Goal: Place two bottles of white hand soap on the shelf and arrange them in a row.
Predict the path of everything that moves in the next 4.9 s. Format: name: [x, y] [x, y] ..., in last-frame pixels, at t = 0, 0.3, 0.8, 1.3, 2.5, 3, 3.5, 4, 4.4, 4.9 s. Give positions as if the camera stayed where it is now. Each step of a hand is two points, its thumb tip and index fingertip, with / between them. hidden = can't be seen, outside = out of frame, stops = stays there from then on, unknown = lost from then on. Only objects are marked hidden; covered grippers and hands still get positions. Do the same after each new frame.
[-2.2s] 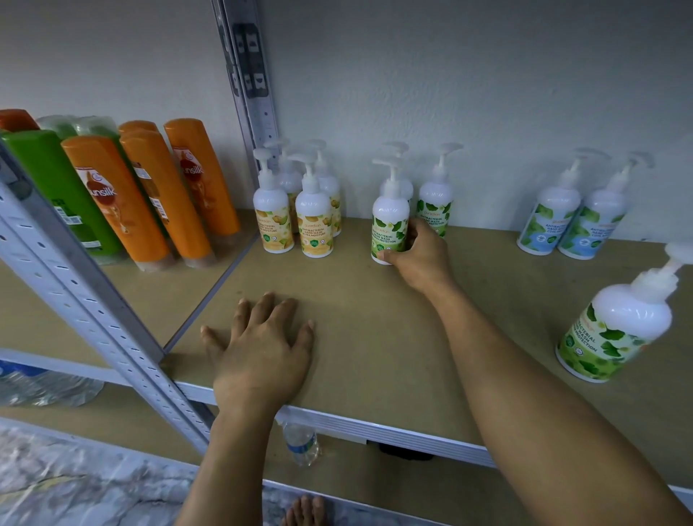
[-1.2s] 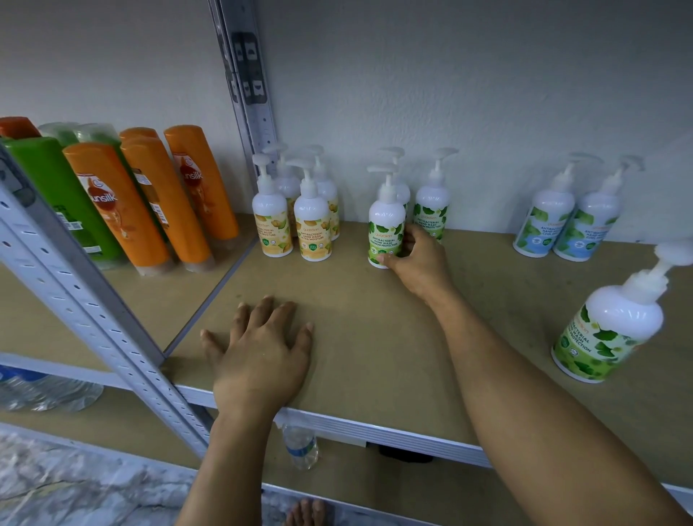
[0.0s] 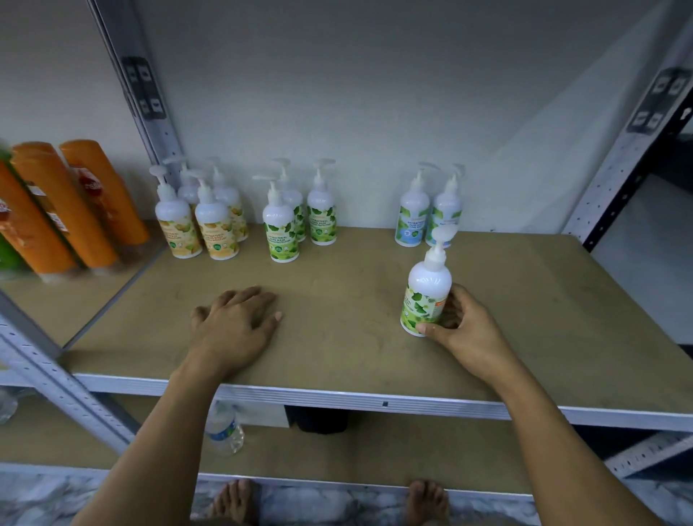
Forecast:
white soap bottle with green label: [427, 291] [402, 281] [328, 239] [317, 229] stops
left hand: [279, 309]/[273, 290] [260, 303]/[250, 282] [259, 300]/[250, 284] [259, 299]/[250, 282] [259, 299]/[250, 282] [259, 299]/[250, 281] [258, 299]/[250, 282] [256, 305]/[252, 290] [201, 398]/[205, 362] outside
right hand: [419, 331]/[429, 288] [395, 317]/[404, 279] [321, 267]/[332, 238] [300, 254]/[335, 226] [305, 253]/[331, 235] [313, 253]/[330, 232] [315, 255]/[329, 232] [313, 279]/[333, 254] [273, 389]/[289, 345] outside

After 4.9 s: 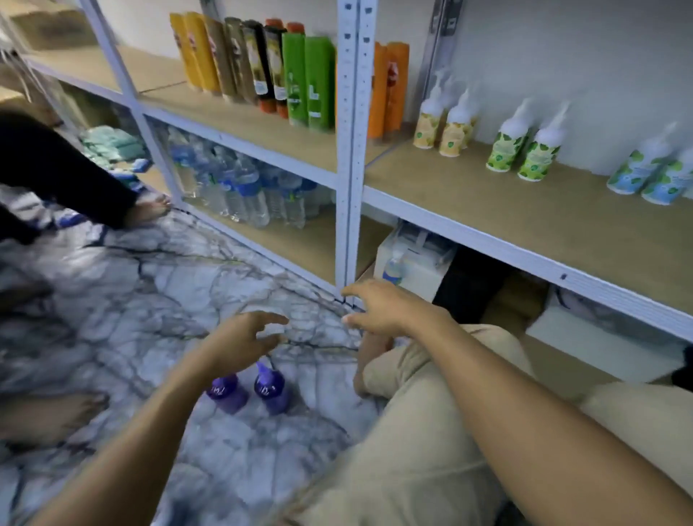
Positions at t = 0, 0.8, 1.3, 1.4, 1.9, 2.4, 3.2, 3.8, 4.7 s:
white soap bottle with blue label: hidden [148, 517] [153, 509] [157, 509] [246, 415] [403, 264] [642, 176] [649, 180] [629, 188]
white soap bottle with blue label: hidden outside outside [180, 519] [286, 389] [520, 247] outside outside outside
left hand: [281, 339]/[288, 324] outside/[138, 507] [130, 522]/[143, 505] [145, 514]/[151, 503] [239, 413]/[241, 409] [401, 225]/[408, 230] [663, 121]/[678, 132] [650, 149]/[691, 109] [532, 194]/[520, 183]
right hand: [342, 317]/[343, 290] outside outside [203, 520]/[191, 518] [303, 389]/[295, 375] [514, 225]/[509, 223] outside outside [593, 211]/[628, 211]

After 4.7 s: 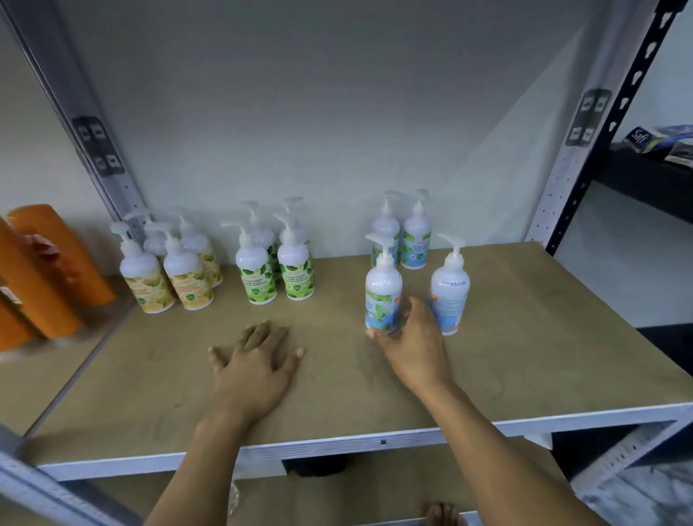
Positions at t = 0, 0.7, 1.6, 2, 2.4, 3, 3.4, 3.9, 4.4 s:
white soap bottle with blue label: [382, 294] [393, 273] [383, 259] [386, 259] [389, 256] stops
white soap bottle with blue label: [449, 294] [449, 294] [449, 294] [449, 294] [449, 294] [449, 294] [449, 294] [449, 294] [474, 282]
left hand: [299, 344]/[285, 323] [295, 341]/[283, 324] [297, 338]/[285, 322] [296, 337]/[285, 321] [297, 337]/[284, 321] [297, 338]/[284, 321] [296, 337]/[284, 321] [299, 337]/[288, 322] [357, 331]/[341, 309]
right hand: [367, 331]/[396, 313] [378, 296]/[399, 283] [367, 285]/[393, 274] [373, 284]/[393, 271] [371, 283]/[396, 267] [387, 284]/[397, 270] [390, 283]/[398, 269] [393, 295]/[403, 269] [449, 309]/[479, 296]

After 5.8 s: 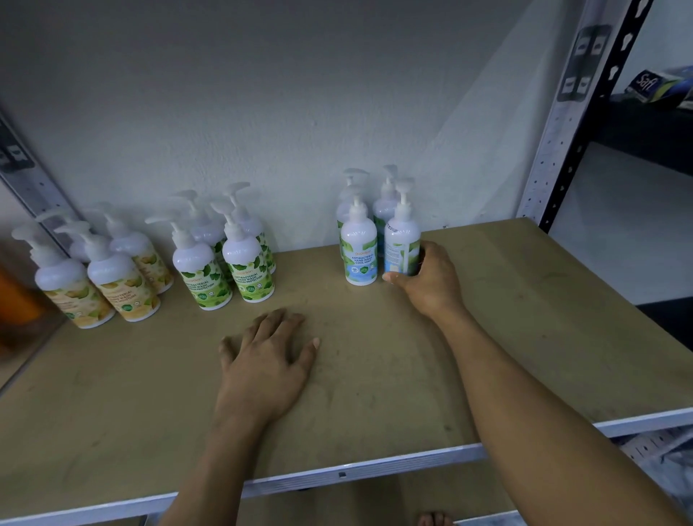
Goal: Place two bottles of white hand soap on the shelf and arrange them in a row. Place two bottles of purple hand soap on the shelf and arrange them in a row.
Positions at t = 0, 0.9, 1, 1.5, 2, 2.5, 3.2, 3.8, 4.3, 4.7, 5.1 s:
left hand: [313, 336]/[300, 313] [314, 336]/[300, 312] [313, 336]/[301, 313] [313, 336]/[301, 314] [313, 336]/[302, 312] [313, 338]/[300, 313] outside/[228, 473] outside outside outside outside
right hand: [383, 275]/[409, 254] [393, 273]/[407, 253] [393, 272]/[412, 253] [389, 274]/[413, 254] [387, 274]/[412, 253] [390, 291]/[420, 264] [317, 509]/[324, 435] outside outside outside outside

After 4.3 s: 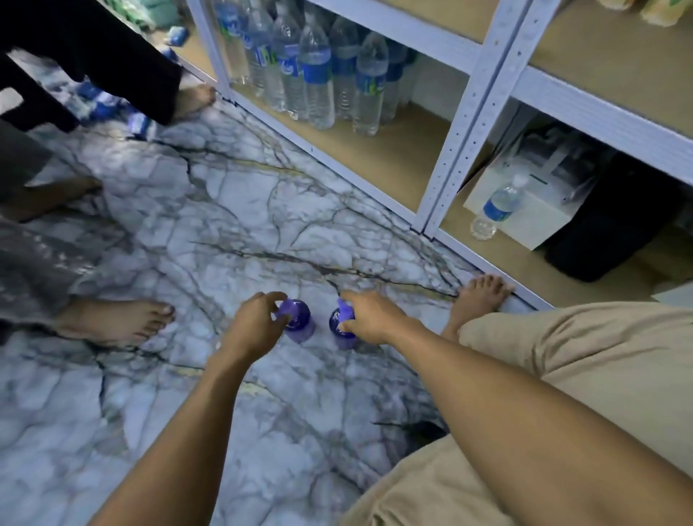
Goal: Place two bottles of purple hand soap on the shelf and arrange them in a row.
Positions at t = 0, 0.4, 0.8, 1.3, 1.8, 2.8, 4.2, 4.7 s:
purple soap pump bottle: [296, 320] [300, 317] [343, 324] [647, 278] outside outside outside outside
purple soap pump bottle: [343, 328] [346, 323] [420, 308] outside hidden outside outside outside
left hand: [288, 314]/[284, 298] [283, 315]/[293, 307] [341, 306]/[346, 303] [669, 214]/[676, 213] outside outside outside outside
right hand: [340, 327]/[344, 306] [347, 313]/[352, 320] [427, 292]/[430, 293] outside unknown

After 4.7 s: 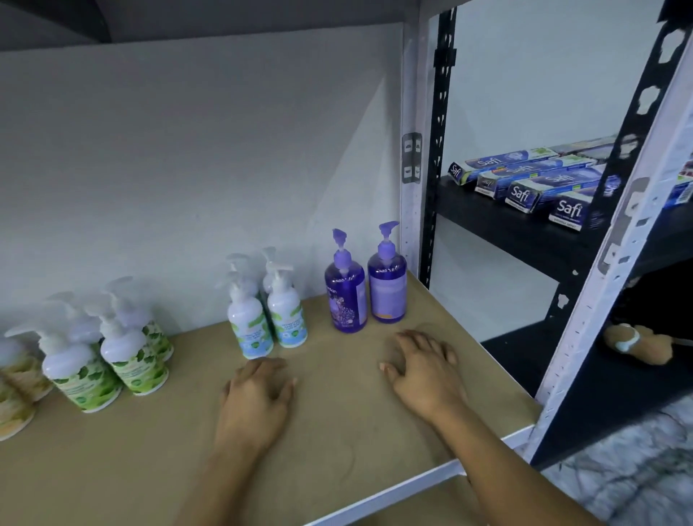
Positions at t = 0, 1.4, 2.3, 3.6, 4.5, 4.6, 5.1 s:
purple soap pump bottle: [345, 292] [343, 289] [347, 266] [336, 266] [337, 271] stops
purple soap pump bottle: [387, 283] [387, 283] [387, 283] [387, 283] [392, 278] [395, 276] [381, 265]
left hand: [291, 382]/[283, 369] [266, 378]/[236, 354] stops
right hand: [383, 361]/[397, 329] [324, 323]/[358, 299] [328, 295]/[362, 277] [323, 297]/[348, 268] [390, 297]/[415, 281] [383, 296]/[424, 276] [365, 290]/[397, 265]

